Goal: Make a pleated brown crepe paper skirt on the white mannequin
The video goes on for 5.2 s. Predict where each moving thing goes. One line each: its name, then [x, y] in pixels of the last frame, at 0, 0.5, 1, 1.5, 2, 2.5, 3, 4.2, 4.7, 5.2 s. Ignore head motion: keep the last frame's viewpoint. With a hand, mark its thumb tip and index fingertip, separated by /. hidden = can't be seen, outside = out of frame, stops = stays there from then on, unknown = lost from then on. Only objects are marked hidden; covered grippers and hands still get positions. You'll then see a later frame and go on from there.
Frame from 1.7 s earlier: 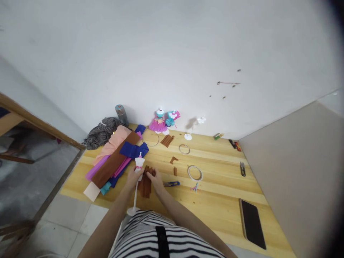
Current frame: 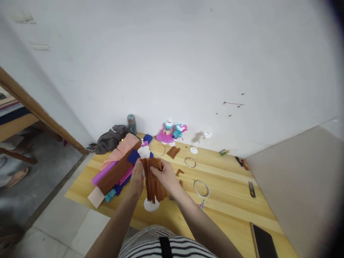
white miniature mannequin: hidden [141, 153] [143, 154] [149, 154] [150, 155] [152, 155] [152, 155] [156, 156] [160, 158] [162, 158]
pleated brown crepe paper skirt: [154, 180] [151, 179] [154, 180] [159, 180] [160, 182] [160, 182] [160, 182] [162, 185] [164, 186] [166, 186]
right hand: [152, 168]/[152, 168] [149, 167]/[149, 166] [152, 168]/[150, 166] [156, 168]/[155, 167] [157, 169]/[156, 168] [158, 169]/[158, 168] [159, 169]/[158, 169] [162, 169]/[162, 169] [162, 167]/[164, 169] [165, 167]/[169, 170]

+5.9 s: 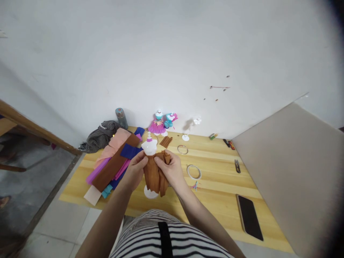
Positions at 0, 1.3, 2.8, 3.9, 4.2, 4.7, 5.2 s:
left hand: [148, 157]/[151, 150] [143, 157]/[141, 149] [150, 158]/[147, 154] stops
right hand: [155, 158]/[162, 162] [155, 158]/[156, 157] [154, 158]/[154, 151] [156, 158]/[158, 160] [155, 158]/[157, 161] [155, 158]/[156, 160] [159, 156]/[158, 154]

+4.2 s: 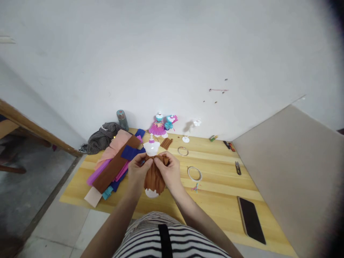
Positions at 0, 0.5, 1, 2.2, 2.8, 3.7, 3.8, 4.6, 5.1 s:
white miniature mannequin: [152, 150] [151, 149] [151, 149] [153, 149] [153, 150] [160, 150] stops
left hand: [152, 159]/[150, 155] [152, 158]/[150, 155] [151, 158]/[149, 155] [151, 158]/[151, 155] [155, 160]/[152, 157] [158, 158]/[158, 152] [159, 159]/[159, 155] stops
right hand: [156, 159]/[158, 161] [155, 158]/[157, 160] [159, 157]/[158, 155] [156, 160]/[159, 161] [156, 158]/[161, 158] [159, 158]/[161, 156] [159, 158]/[161, 155] [162, 160]/[167, 162] [162, 160]/[163, 161]

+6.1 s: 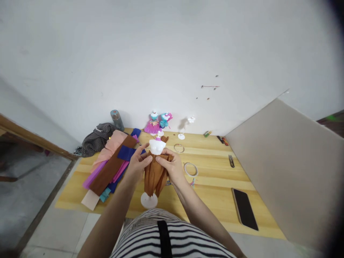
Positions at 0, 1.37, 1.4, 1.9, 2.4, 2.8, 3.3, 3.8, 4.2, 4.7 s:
left hand: [152, 156]/[150, 144] [153, 158]/[151, 157] [153, 158]/[151, 157] [155, 160]/[153, 151] [155, 158]/[151, 152] [155, 160]/[152, 156] [155, 160]/[152, 156] [155, 162]/[153, 159] [157, 159]/[153, 151] [158, 160]/[156, 155]

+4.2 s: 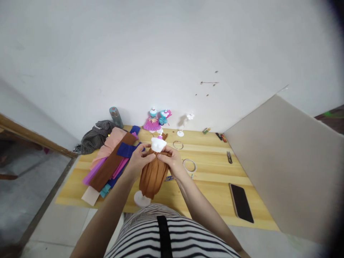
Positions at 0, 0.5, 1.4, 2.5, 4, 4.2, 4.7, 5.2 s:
white miniature mannequin: [157, 146] [158, 146] [159, 147] [161, 145] [155, 149] [153, 148] [147, 151] [149, 153]
pleated brown crepe paper skirt: [153, 176] [154, 174] [157, 174] [157, 171] [160, 173] [160, 174] [157, 173] [157, 175]
left hand: [156, 155]/[152, 147] [157, 155]/[155, 151] [156, 157]/[154, 152] [151, 155]/[149, 151] [155, 159]/[154, 152] [154, 157]/[153, 153] [150, 159]/[151, 151] [150, 161]/[151, 154]
right hand: [157, 156]/[157, 153] [158, 154]/[159, 151] [158, 156]/[160, 153] [160, 155]/[159, 150] [156, 157]/[157, 151] [157, 158]/[156, 150] [156, 160]/[154, 162] [153, 160]/[156, 163]

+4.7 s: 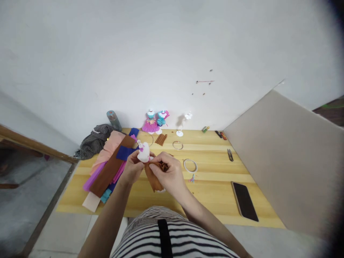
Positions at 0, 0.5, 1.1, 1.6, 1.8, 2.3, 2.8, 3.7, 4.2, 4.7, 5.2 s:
white miniature mannequin: [144, 155] [146, 157] [144, 158] [147, 159] [145, 159] [147, 159] [157, 152] [173, 162] [171, 165] [171, 164] [171, 168]
pleated brown crepe paper skirt: [155, 177] [154, 179] [154, 180] [155, 180] [154, 179] [154, 177] [148, 161] [155, 151] [154, 150] [155, 150] [156, 152]
left hand: [148, 162]/[148, 154] [148, 165]/[148, 157] [145, 168]/[150, 159] [146, 169]/[148, 162] [145, 169]/[147, 159] [146, 168]/[147, 161] [155, 160]/[151, 156] [154, 167]/[158, 165] [157, 163]/[162, 163] [158, 166]/[161, 171] [158, 162]/[160, 168]
right hand: [153, 164]/[151, 167] [150, 164]/[154, 167] [156, 164]/[155, 167] [153, 164]/[156, 167] [153, 165]/[155, 164] [156, 163]/[155, 165] [156, 162]/[159, 152] [182, 169]/[174, 154] [176, 176]/[169, 159] [177, 175]/[170, 159] [175, 179]/[169, 161]

